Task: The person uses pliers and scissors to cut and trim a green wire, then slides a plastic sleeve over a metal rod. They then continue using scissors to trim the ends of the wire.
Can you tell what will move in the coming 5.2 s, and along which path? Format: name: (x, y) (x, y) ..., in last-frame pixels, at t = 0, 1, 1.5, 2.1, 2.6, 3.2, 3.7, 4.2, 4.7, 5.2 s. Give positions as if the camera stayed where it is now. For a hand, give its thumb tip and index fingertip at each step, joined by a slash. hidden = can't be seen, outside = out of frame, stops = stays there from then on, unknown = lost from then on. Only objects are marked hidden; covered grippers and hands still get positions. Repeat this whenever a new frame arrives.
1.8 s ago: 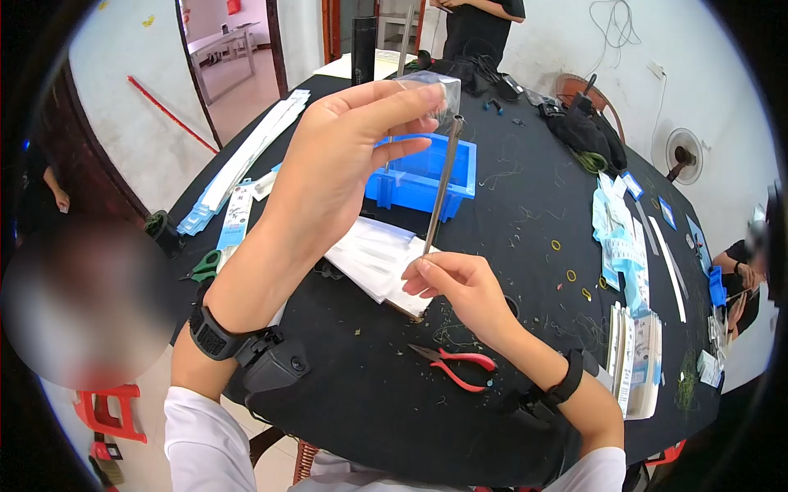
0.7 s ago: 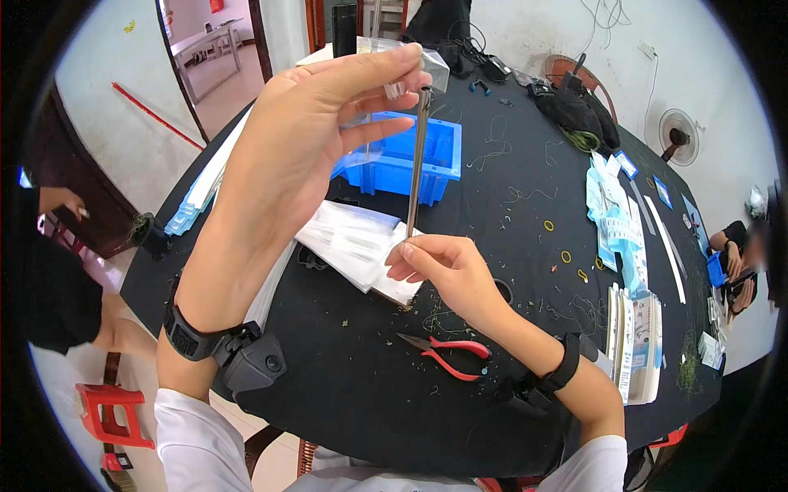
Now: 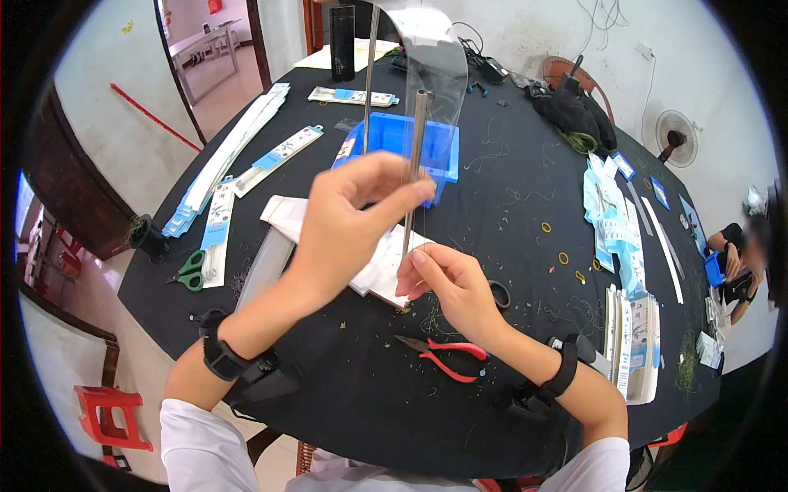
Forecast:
clear plastic sleeve: (433, 98) (428, 125) (429, 152) (426, 175) (425, 174) (400, 49) outside (250, 245) (255, 281) (262, 289)
thin green wire: hidden hidden (439, 207) (441, 151) (442, 153) hidden hidden hidden hidden (429, 318)
left hand: (422, 192)/(423, 188) (418, 220)/(424, 212) (417, 236)/(424, 233) (418, 242)/(424, 243) (417, 243)/(422, 237) outside/(411, 79) unknown
right hand: (416, 251)/(400, 276) (406, 270)/(402, 289) (458, 187)/(457, 192) (439, 103)/(435, 94) (447, 99)/(451, 90) (470, 13)/outside (436, 157)/(419, 174) (238, 199)/(237, 228) (253, 219)/(261, 220) (447, 285)/(437, 294)

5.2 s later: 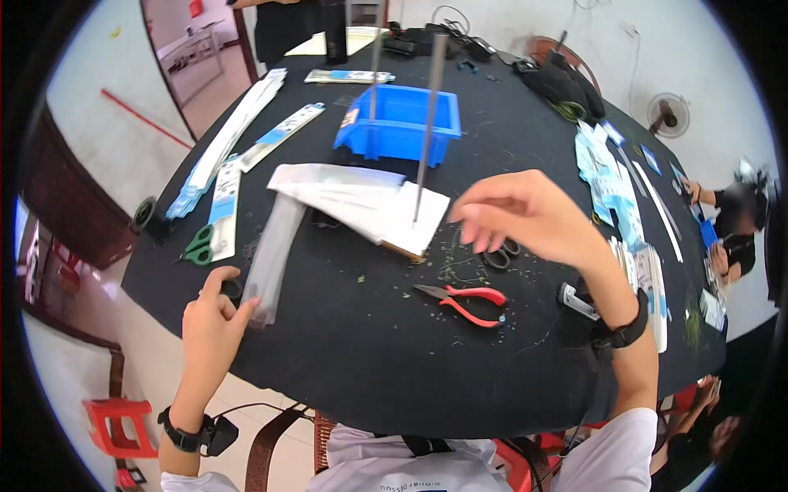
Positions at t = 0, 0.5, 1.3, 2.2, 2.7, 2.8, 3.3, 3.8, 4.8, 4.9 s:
thin green wire: (453, 244) hidden hidden (566, 248) (567, 237) (566, 234) (560, 268) (533, 267) (499, 259) (498, 258)
left hand: (251, 304)/(236, 278) (461, 289)/(452, 282) (458, 234)/(447, 231) (509, 262)/(494, 261) (516, 260)/(509, 251) (523, 258)/(521, 234) (552, 275)/(549, 279) (520, 270)/(518, 270) (488, 252)/(489, 256) (487, 247)/(487, 252)
right hand: (468, 208)/(458, 221) (566, 228)/(563, 232) (580, 239)/(582, 239) (572, 245)/(571, 242) (577, 235)/(572, 224) (576, 236)/(573, 225) (574, 259)/(568, 247) (546, 274)/(541, 260) (508, 271)/(506, 267) (508, 273)/(506, 269)

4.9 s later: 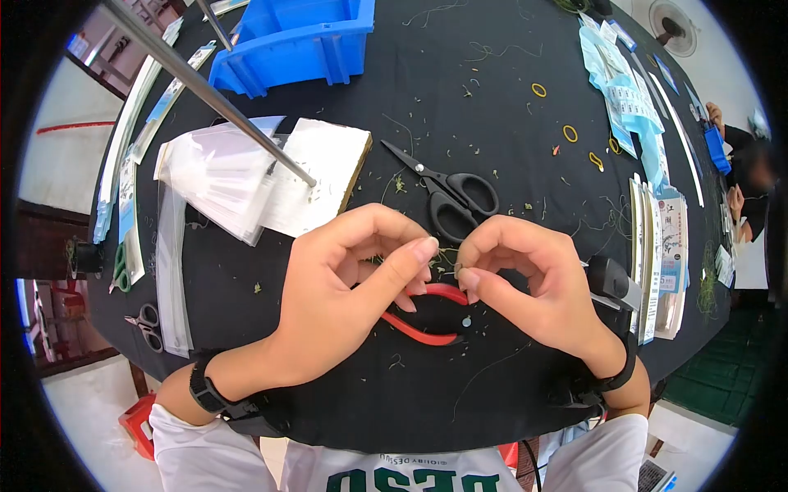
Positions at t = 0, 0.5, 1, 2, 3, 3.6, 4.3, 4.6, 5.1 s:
thin green wire: (447, 256) (464, 256) (463, 278) (471, 287) (474, 289) (471, 299) (468, 291) (469, 293) (473, 298)
left hand: (421, 244)/(425, 247) (428, 253)/(437, 251) (437, 284)/(442, 271) (442, 292)/(450, 279) (436, 295)/(449, 289) (438, 301)/(457, 294) (437, 291)/(450, 281) (439, 292)/(452, 286) (445, 299)/(459, 287)
right hand: (468, 280)/(465, 272) (496, 290)/(502, 276) (489, 282)/(483, 275) (504, 292)/(496, 280) (499, 288)/(497, 279) (484, 303)/(486, 296) (484, 294)/(491, 288) stops

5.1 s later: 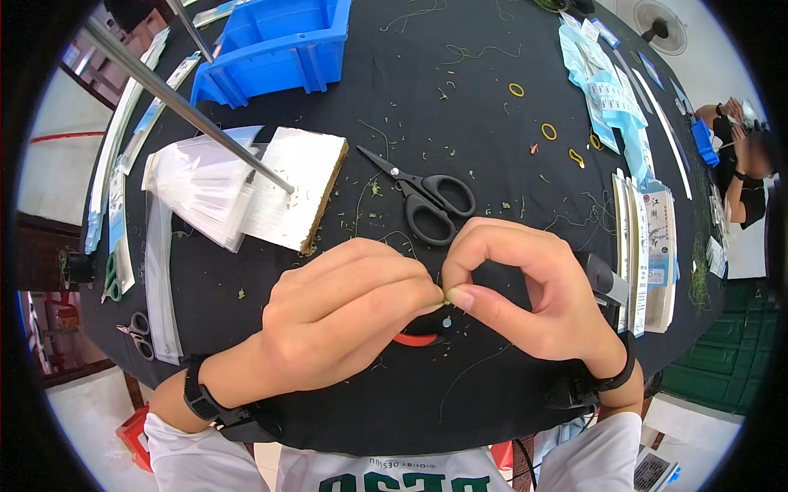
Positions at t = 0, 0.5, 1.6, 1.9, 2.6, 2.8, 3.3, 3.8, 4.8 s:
thin green wire: (445, 296) (442, 283) (432, 282) (433, 279) (440, 301) (439, 300) (433, 306) (427, 301) (434, 294)
left hand: (418, 299)/(429, 286) (407, 296)/(421, 283) (406, 288)/(414, 275) (416, 284)/(416, 274) (427, 311)/(427, 297) (419, 306)/(425, 296) (416, 316)/(421, 301) (408, 299)/(404, 288) (409, 299)/(407, 290)
right hand: (454, 296)/(457, 289) (461, 281)/(466, 274) (448, 288)/(443, 270) (447, 285)/(443, 276) (447, 296)/(447, 299) (443, 298)/(443, 301) (439, 304)/(440, 304) (438, 303)/(434, 303) (441, 295)/(437, 300)

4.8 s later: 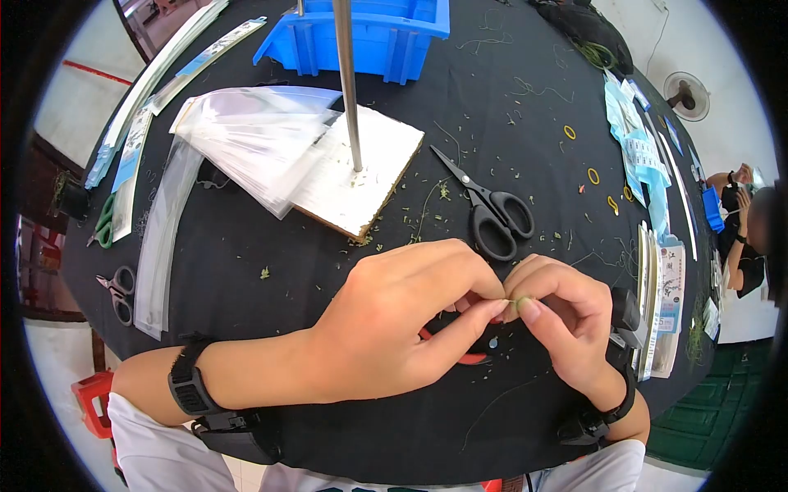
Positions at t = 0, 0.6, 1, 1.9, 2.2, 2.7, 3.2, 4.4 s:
left hand: (486, 306)/(491, 294) (484, 305)/(483, 298) (489, 309)/(481, 303) (488, 312)/(475, 304) (482, 303)/(483, 297) (481, 295)/(493, 289) (475, 294)/(484, 287) (488, 299)/(481, 295)
right hand: (515, 306)/(510, 311) (512, 311)/(514, 301) (507, 312)/(512, 297) (507, 309)/(509, 296) (509, 300)/(510, 296) (507, 321)/(501, 326) (526, 302)/(530, 281) (531, 301)/(531, 291)

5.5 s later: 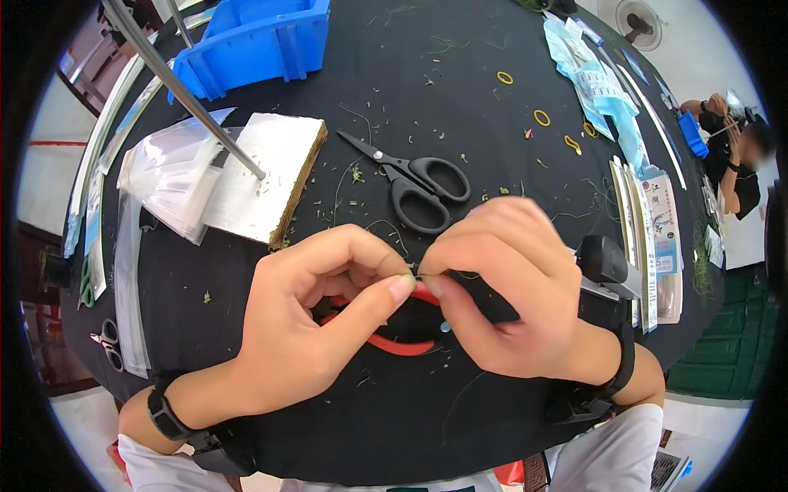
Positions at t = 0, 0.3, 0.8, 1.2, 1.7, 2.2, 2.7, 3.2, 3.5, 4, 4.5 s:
thin green wire: (417, 274) (423, 212) (502, 155) (502, 242) (316, 263) (326, 246) (323, 258) (346, 269) (360, 282) stops
large black scissors: (412, 180) (412, 180) (412, 180) (412, 180) (412, 180) (413, 180) (417, 226) (407, 324) (406, 319) (405, 319) (403, 308)
left hand: (399, 286)/(399, 283) (350, 245)/(349, 235) (334, 231)/(337, 235) (343, 254)/(348, 250) (274, 230)/(275, 227) (284, 255)/(288, 253) (283, 283)/(286, 278) (285, 311)/(296, 300) (288, 316)/(291, 297) (290, 313)/(289, 301) (284, 296)/(284, 285)
right hand: (447, 276)/(441, 268) (515, 221)/(511, 209) (670, 111)/(664, 104) (671, 76)/(653, 84) (390, 346)/(400, 306) (435, 210)/(453, 192) (424, 401)/(395, 298) (422, 420)/(413, 342) (414, 414)/(414, 346) (415, 411)/(416, 344) (412, 385)/(424, 341)

